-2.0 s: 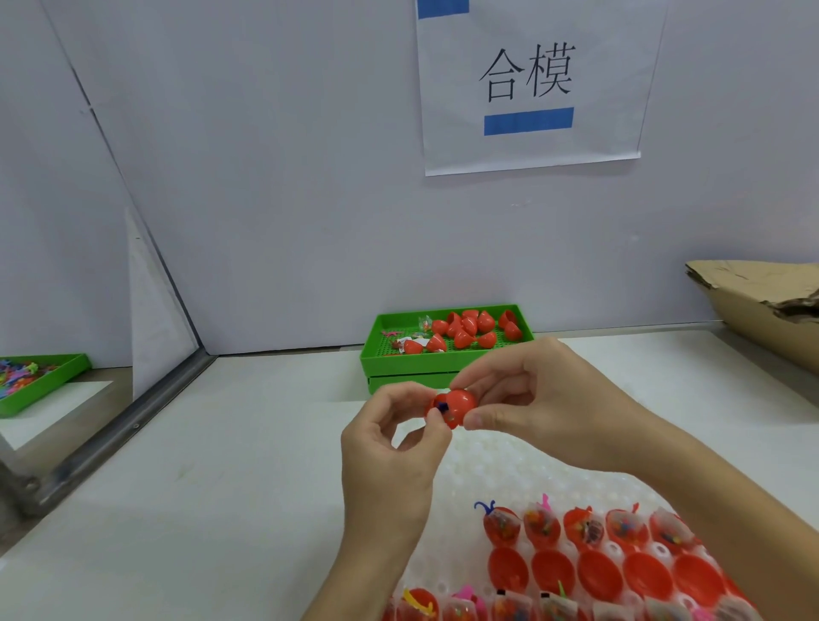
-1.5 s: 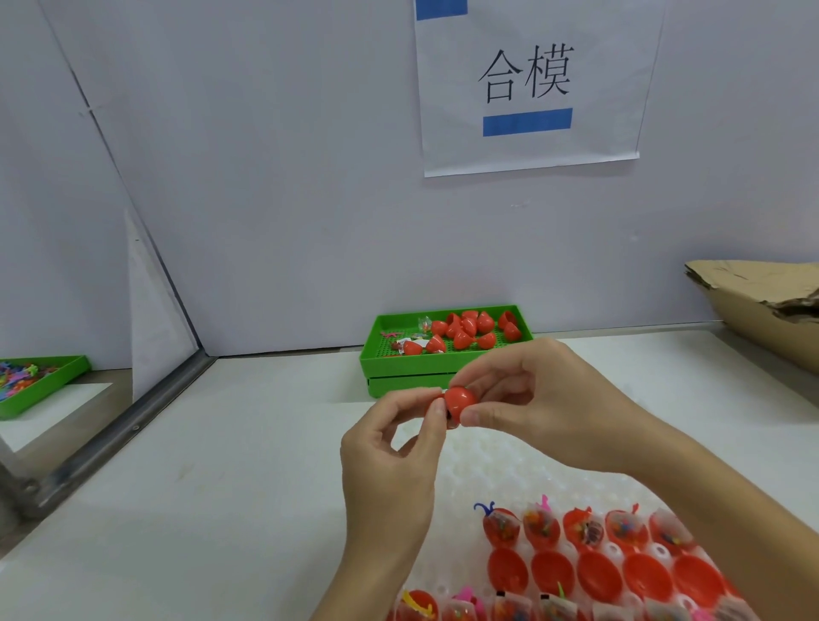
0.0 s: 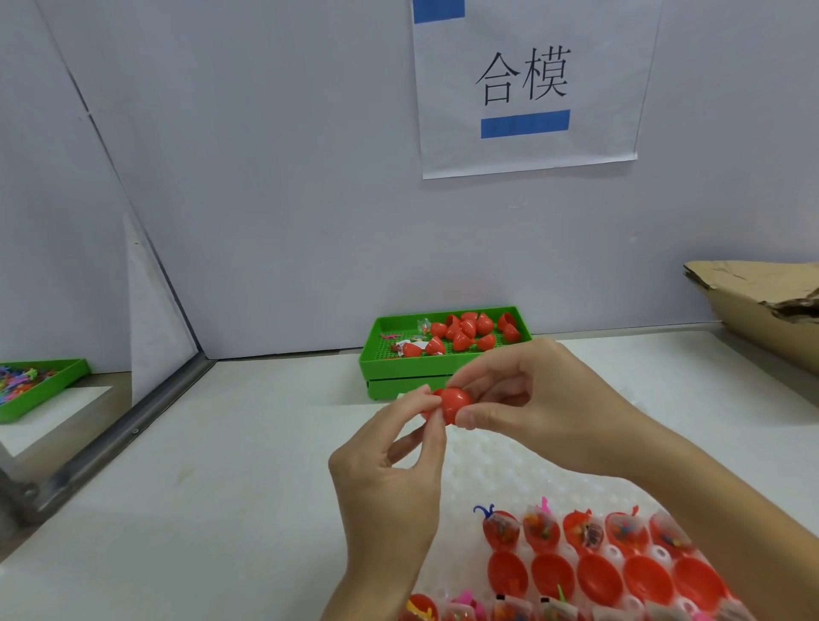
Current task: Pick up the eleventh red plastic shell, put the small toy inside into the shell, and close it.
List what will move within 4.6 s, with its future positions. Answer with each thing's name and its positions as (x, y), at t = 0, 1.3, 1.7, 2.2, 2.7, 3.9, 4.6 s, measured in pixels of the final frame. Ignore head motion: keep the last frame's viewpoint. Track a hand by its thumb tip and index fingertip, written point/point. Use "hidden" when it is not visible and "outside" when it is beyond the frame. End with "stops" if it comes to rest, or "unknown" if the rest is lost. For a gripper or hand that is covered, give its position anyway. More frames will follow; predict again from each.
red plastic egg shell with toy: (450, 406) (443, 401) (446, 406) (444, 408) (441, 418) (437, 416) (428, 406)
left hand: (441, 413)/(442, 389) (462, 413)/(443, 387) (460, 417)/(444, 378) (461, 422)/(444, 377) (435, 429)/(439, 384) (453, 431)/(439, 396) (445, 415)/(432, 386)

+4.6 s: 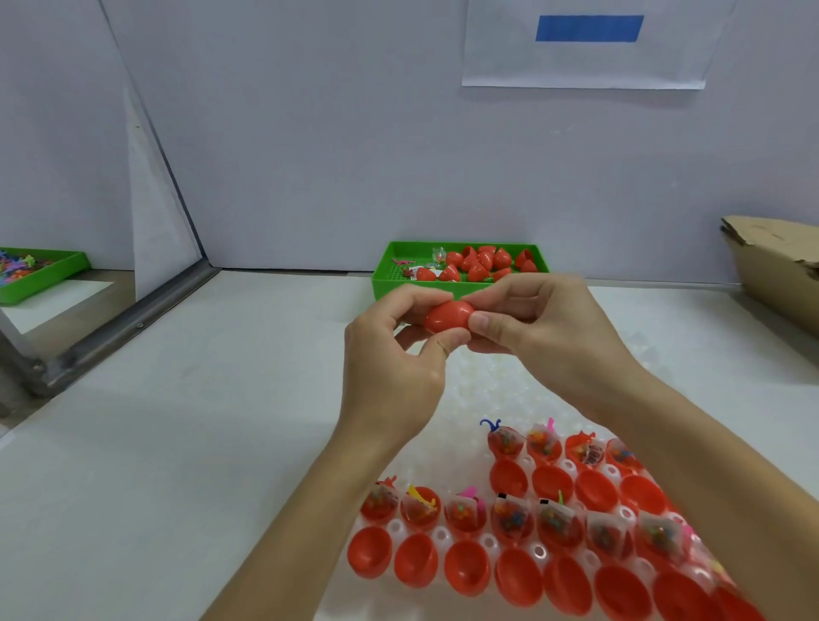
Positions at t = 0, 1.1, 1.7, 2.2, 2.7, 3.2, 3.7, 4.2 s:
red plastic egg shell with toy: (450, 319) (465, 327) (475, 319) (444, 295) (467, 315) (464, 316) (455, 309) (451, 319)
left hand: (468, 329)/(460, 297) (486, 349)/(480, 290) (482, 343)/(488, 292) (456, 300)/(456, 291) (446, 307)/(450, 285) (454, 309)/(459, 293) (472, 324)/(451, 285) (469, 334)/(447, 284)
right hand: (469, 316)/(462, 308) (454, 325)/(434, 320) (481, 275)/(442, 326) (454, 329)/(451, 277) (446, 330)/(457, 308) (451, 327)/(450, 312) (464, 303)/(442, 303) (465, 318)/(447, 317)

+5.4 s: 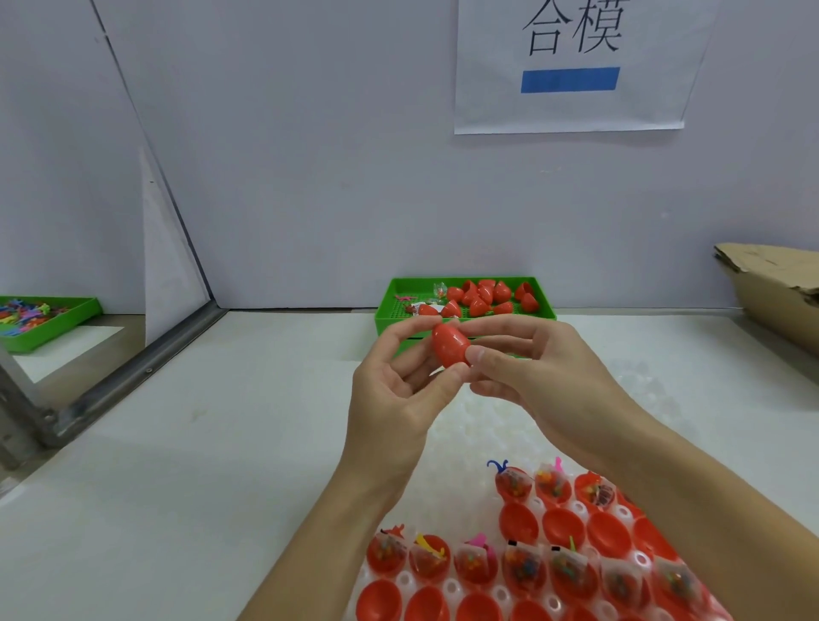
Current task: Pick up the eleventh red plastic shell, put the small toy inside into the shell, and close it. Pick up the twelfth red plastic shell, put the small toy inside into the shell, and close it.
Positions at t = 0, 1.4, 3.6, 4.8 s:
red plastic egg shell with toy: (450, 347) (459, 364) (776, 250) hidden
translucent white egg tray: (548, 495) (548, 495) (548, 495) (553, 479)
left hand: (466, 360)/(446, 319) (480, 371)/(458, 335) (405, 349)/(456, 365) (418, 388)/(439, 394)
right hand: (465, 349)/(455, 330) (457, 356)/(441, 358) (786, 233)/(782, 248) (677, 383)/(662, 398)

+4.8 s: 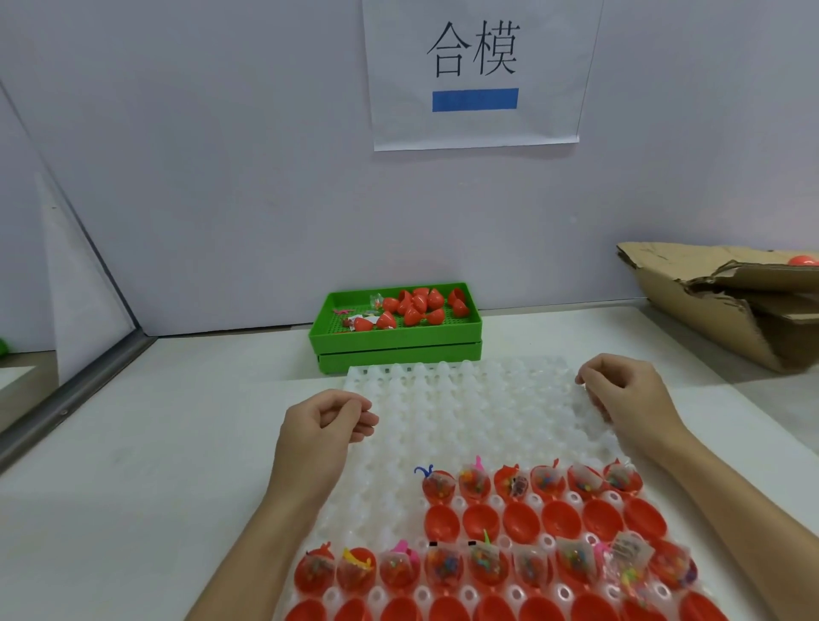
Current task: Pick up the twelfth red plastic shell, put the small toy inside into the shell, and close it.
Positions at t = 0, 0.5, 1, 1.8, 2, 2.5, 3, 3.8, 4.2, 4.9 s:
red plastic egg shell with blue toy: (440, 505) (440, 505) (440, 505) (455, 490) (456, 487) (420, 430) (411, 401) (428, 382) (422, 382) (427, 388)
left hand: (349, 403)/(369, 408) (333, 399)/(355, 395) (442, 449)/(451, 449) (454, 477)/(462, 464) (454, 474)/(461, 461) (419, 420)/(403, 426) (413, 397)/(392, 413) (425, 402)/(413, 376) (426, 396)/(414, 382) (432, 402)/(426, 382)
right hand: (587, 373)/(575, 388) (597, 368)/(574, 368) (605, 364)/(581, 363) (606, 364)/(581, 362) (607, 364)/(582, 362) (605, 363)/(580, 363) (565, 321)/(544, 320) (431, 383)/(412, 379) (409, 398)/(401, 352) (416, 366)/(405, 376)

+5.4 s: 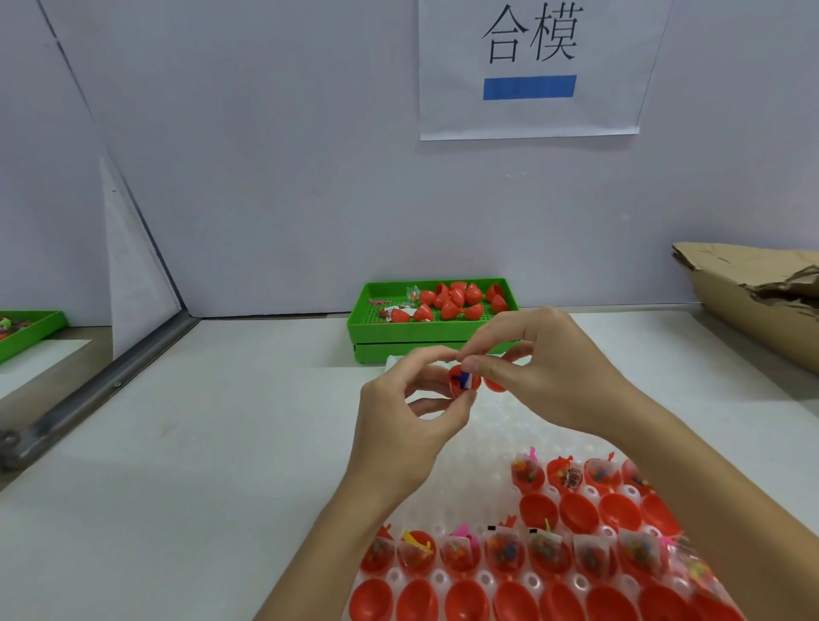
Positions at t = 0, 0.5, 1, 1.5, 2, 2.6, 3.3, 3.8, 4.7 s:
red plastic egg shell with blue toy: (475, 379) (476, 375) (479, 374) (475, 371) (473, 374) (472, 364) (466, 365) stops
left hand: (474, 388)/(469, 357) (472, 384)/(470, 367) (476, 390)/(473, 370) (473, 386)/(471, 372) (464, 381)/(467, 372) (467, 379)/(460, 368) (462, 385)/(467, 367) (460, 382)/(460, 362) (453, 381)/(456, 380)
right hand: (463, 358)/(452, 361) (473, 342)/(451, 336) (471, 364)/(463, 356) (472, 359)/(463, 363) (476, 362)/(460, 360) (488, 366)/(476, 340) (475, 372)/(460, 334) (473, 370)/(466, 340) (472, 375)/(462, 349)

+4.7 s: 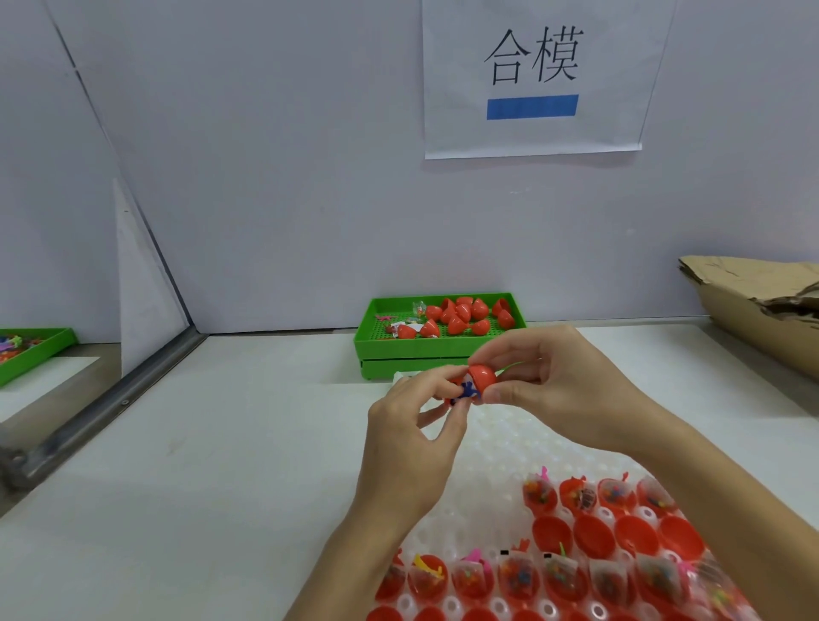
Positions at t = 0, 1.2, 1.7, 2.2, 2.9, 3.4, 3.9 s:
red plastic egg shell with blue toy: (473, 383) (469, 389) (467, 375) (461, 382) (460, 391) (461, 388) (454, 386)
left hand: (463, 399)/(466, 398) (455, 403)/(466, 386) (467, 397)/(446, 348) (473, 401)/(460, 367) (473, 411)/(463, 379) (474, 405)/(462, 357) (461, 399)/(452, 361)
right hand: (481, 393)/(471, 367) (466, 407)/(465, 379) (474, 394)/(476, 362) (469, 395)/(469, 367) (471, 396)/(464, 373) (474, 395)/(464, 376) (470, 394)/(454, 366)

